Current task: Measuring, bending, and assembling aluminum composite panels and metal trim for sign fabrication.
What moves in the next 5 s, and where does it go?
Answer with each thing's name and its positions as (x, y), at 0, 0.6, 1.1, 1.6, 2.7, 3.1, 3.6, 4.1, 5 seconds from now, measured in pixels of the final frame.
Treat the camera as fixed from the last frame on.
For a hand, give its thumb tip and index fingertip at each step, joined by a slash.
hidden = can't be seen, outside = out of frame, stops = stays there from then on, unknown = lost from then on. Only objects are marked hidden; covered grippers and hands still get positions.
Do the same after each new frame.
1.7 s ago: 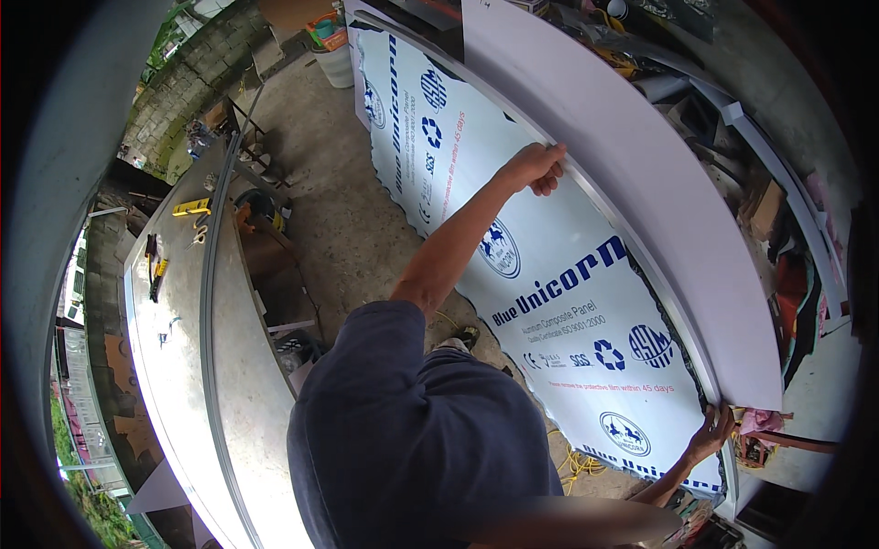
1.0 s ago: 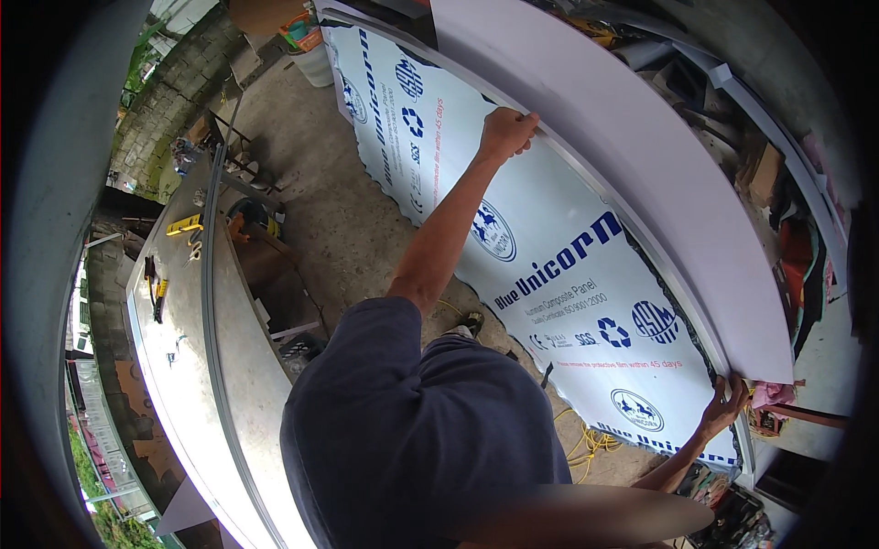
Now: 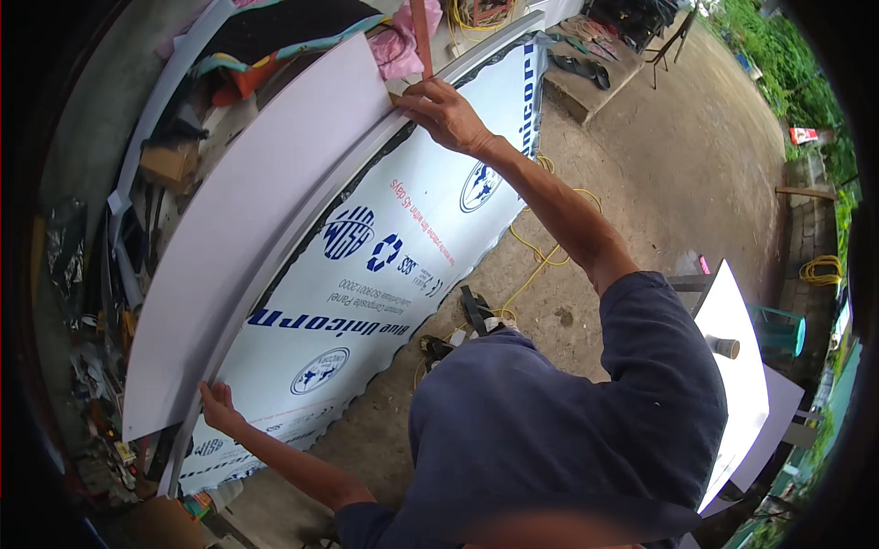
Blue Unicorn aluminum composite panel: (360, 295) (392, 256) (391, 257) (392, 255) (405, 252) (360, 275) (361, 285) (366, 291) (361, 275)
long aluminum trim strip: (272, 264) (293, 232) (291, 236) (290, 236) (267, 252) (265, 241) (266, 247) (267, 262) (300, 213)
left hand: (198, 383)/(209, 384) (199, 388)/(202, 389) (199, 389)/(201, 390) (195, 387)/(201, 387) (190, 386)/(197, 385) (190, 388)/(199, 385) (194, 383)/(204, 385) (197, 381)/(208, 384) (294, 243)/(275, 237)
right hand: (411, 116)/(403, 104) (541, 16)/(545, 12) (537, 13)/(536, 10) (540, 24)/(533, 16) (550, 57)/(540, 59) (524, 171)/(511, 181) (782, 345)/(788, 376) (487, 71)/(476, 59) (463, 65)/(450, 59)

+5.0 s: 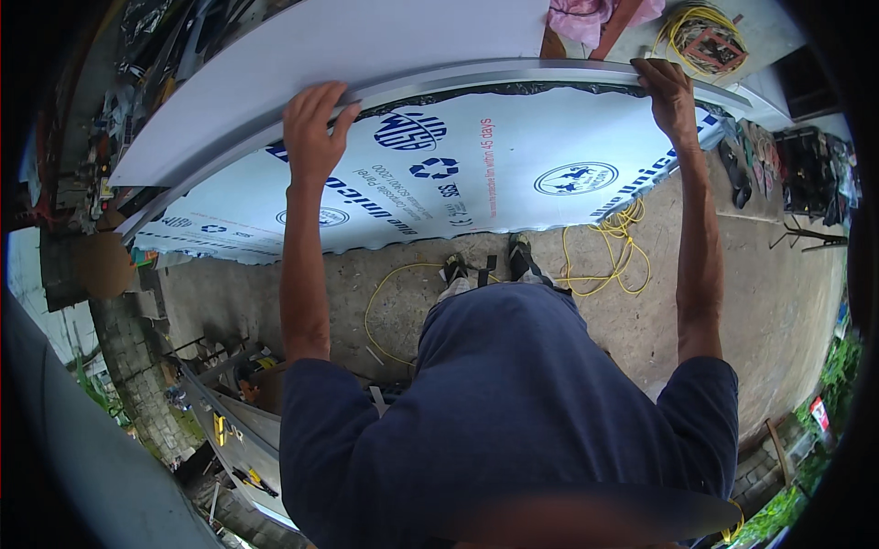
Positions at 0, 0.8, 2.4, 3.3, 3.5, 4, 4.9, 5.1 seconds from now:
Blue Unicorn aluminum composite panel: (391, 178) (389, 158) (582, 169) (594, 165) (592, 164) (549, 170) (612, 162) (615, 160)
long aluminum trim strip: (378, 85) (387, 101) (570, 77) (582, 78) (584, 74) (537, 66) (588, 67) (590, 65)
left hand: (354, 107)/(340, 90) (374, 109)/(364, 97) (507, 80)/(490, 68) (492, 79)/(478, 68) (500, 72)/(487, 61) (510, 63)/(494, 56) (494, 62)/(483, 53) (491, 62)/(479, 54)
right hand: (642, 76)/(635, 60) (644, 85)/(639, 64) (750, 134)/(753, 130) (740, 115)/(745, 113) (743, 123)/(746, 112) (732, 110)/(739, 95) (733, 98)/(718, 86) (731, 96)/(718, 87)

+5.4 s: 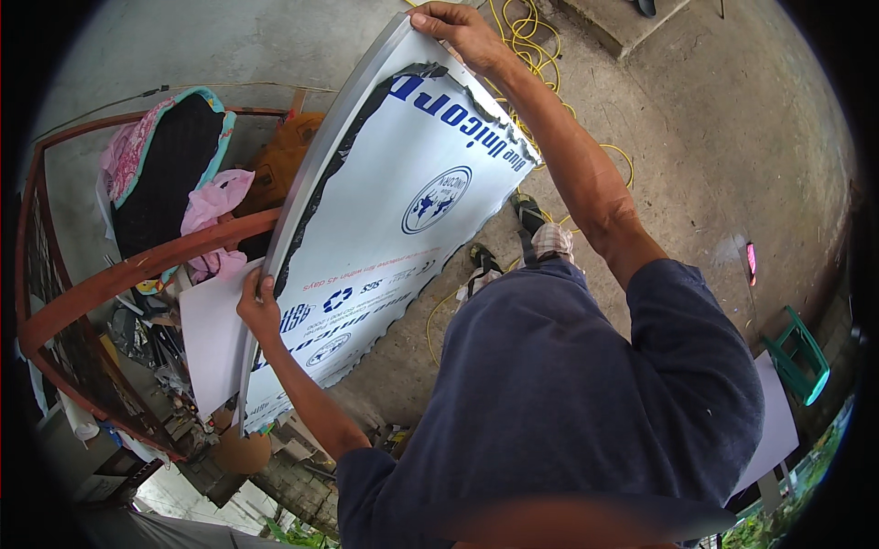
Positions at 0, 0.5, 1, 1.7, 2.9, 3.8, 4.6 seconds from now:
Blue Unicorn aluminum composite panel: (368, 261) (366, 268) (357, 263) (353, 238) (338, 286) (342, 339) (326, 378)
long aluminum trim strip: (275, 254) (278, 258) (278, 263) (290, 235) (282, 254) (263, 306) (250, 360)
left hand: (268, 275)/(260, 267) (269, 279)/(262, 264) (274, 288)/(265, 275) (277, 293)/(266, 280) (278, 281)/(267, 273) (278, 276)/(275, 281) (310, 289)/(283, 282)
right hand: (410, 21)/(404, 22) (427, 9)/(408, 17) (414, 32)/(404, 17) (415, 43)/(411, 24) (421, 52)/(417, 21) (450, 20)/(438, 9) (253, 351)/(247, 352)

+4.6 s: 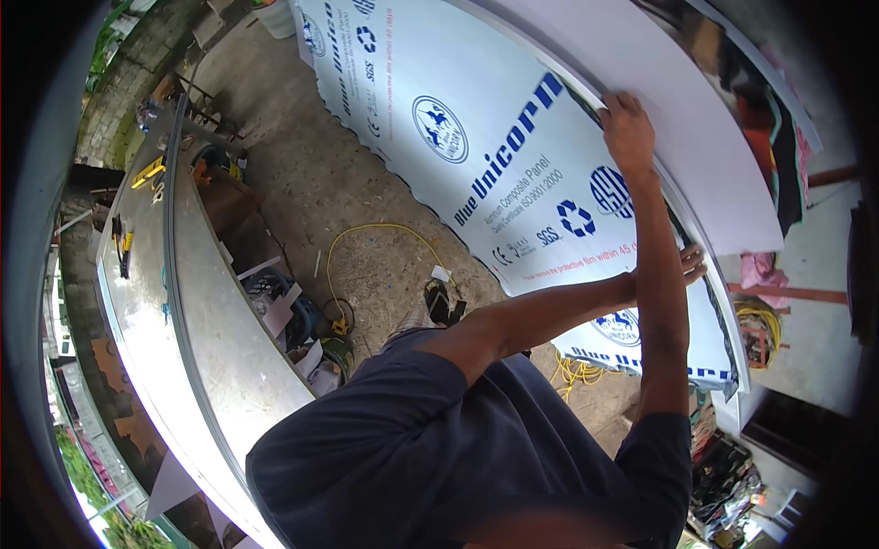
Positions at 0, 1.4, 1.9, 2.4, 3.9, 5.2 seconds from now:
Blue Unicorn aluminum composite panel: (501, 178) (489, 138) (493, 137) (494, 136) (474, 135) (464, 85)
long aluminum trim strip: (580, 85) (559, 76) (563, 74) (560, 74) (545, 60) (514, 39)
left hand: (681, 282)/(698, 261) (558, 86)/(559, 99) (545, 65)/(541, 84) (512, 56)/(511, 58) (456, 11)/(468, 29) (452, 17)/(450, 27)
right hand: (605, 113)/(607, 102) (604, 118)/(608, 101) (608, 118)/(609, 103) (607, 116)/(611, 103) (611, 110)/(610, 99) (564, 79)/(566, 67)

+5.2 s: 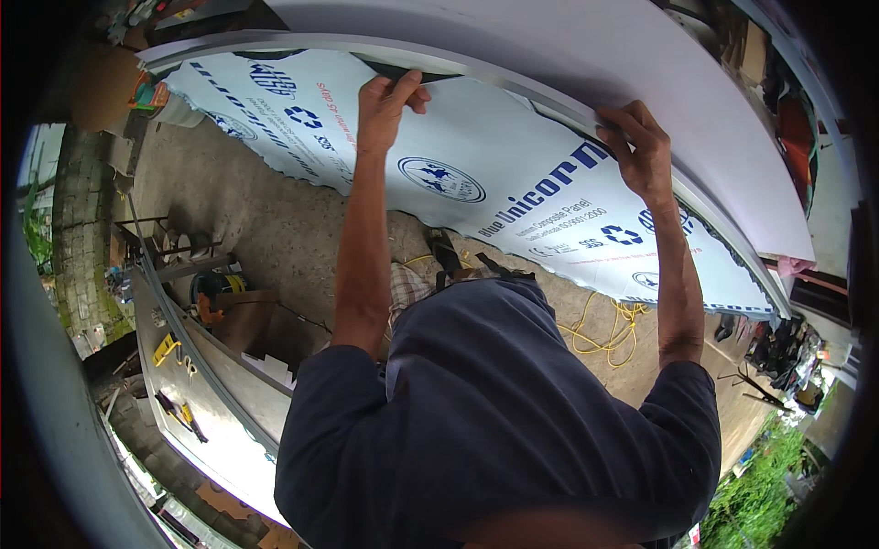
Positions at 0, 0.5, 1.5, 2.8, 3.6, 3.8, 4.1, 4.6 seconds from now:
Blue Unicorn aluminum composite panel: (488, 176) (496, 174) (487, 177) (402, 165) (403, 157) (397, 157) (389, 153) (341, 149)
long aluminum trim strip: (522, 85) (536, 91) (531, 91) (439, 59) (432, 54) (420, 51) (422, 55) (382, 51)
left hand: (419, 73)/(421, 84) (441, 61)/(451, 89) (483, 92)/(482, 107) (379, 75)/(379, 90) (337, 66)/(358, 79) (298, 49)/(327, 62) (303, 51)/(318, 66) (257, 59)/(281, 70)
right hand: (602, 130)/(601, 113) (599, 132)/(598, 117) (602, 132)/(600, 113) (413, 56)/(402, 36) (410, 57)/(399, 37) (410, 62)/(397, 38) (414, 65)/(401, 39) (396, 57)/(391, 32)

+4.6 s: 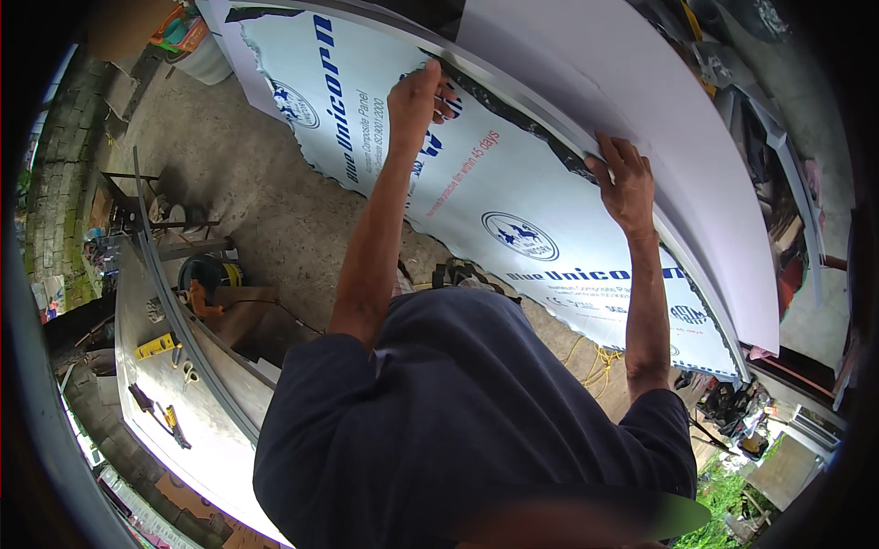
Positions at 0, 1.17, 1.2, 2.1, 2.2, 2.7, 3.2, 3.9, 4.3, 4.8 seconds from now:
Blue Unicorn aluminum composite panel: (515, 220) (463, 192) (462, 192) (452, 191) (451, 195) (442, 187) (450, 185) (452, 175) (448, 166) (429, 159)
long aluminum trim strip: (580, 143) (527, 93) (525, 93) (513, 85) (510, 78) (500, 74) (513, 85) (509, 84) (505, 78) (501, 81)
left hand: (439, 67)/(449, 90) (435, 49)/(431, 65) (434, 50)/(430, 65) (392, 51)/(393, 67) (394, 49)/(391, 66) (409, 38)/(403, 49) (387, 45)/(394, 55) (361, 34)/(368, 46) (350, 20)/(351, 32) (331, 19)/(341, 35)
right hand: (591, 157)/(596, 131) (505, 85)/(516, 76) (505, 85)/(515, 76) (509, 81)/(514, 72) (511, 83)/(515, 75) (511, 81)/(515, 75) (506, 81)/(511, 76) (503, 84)/(508, 78) (502, 85)/(507, 76) (510, 89)/(512, 80)

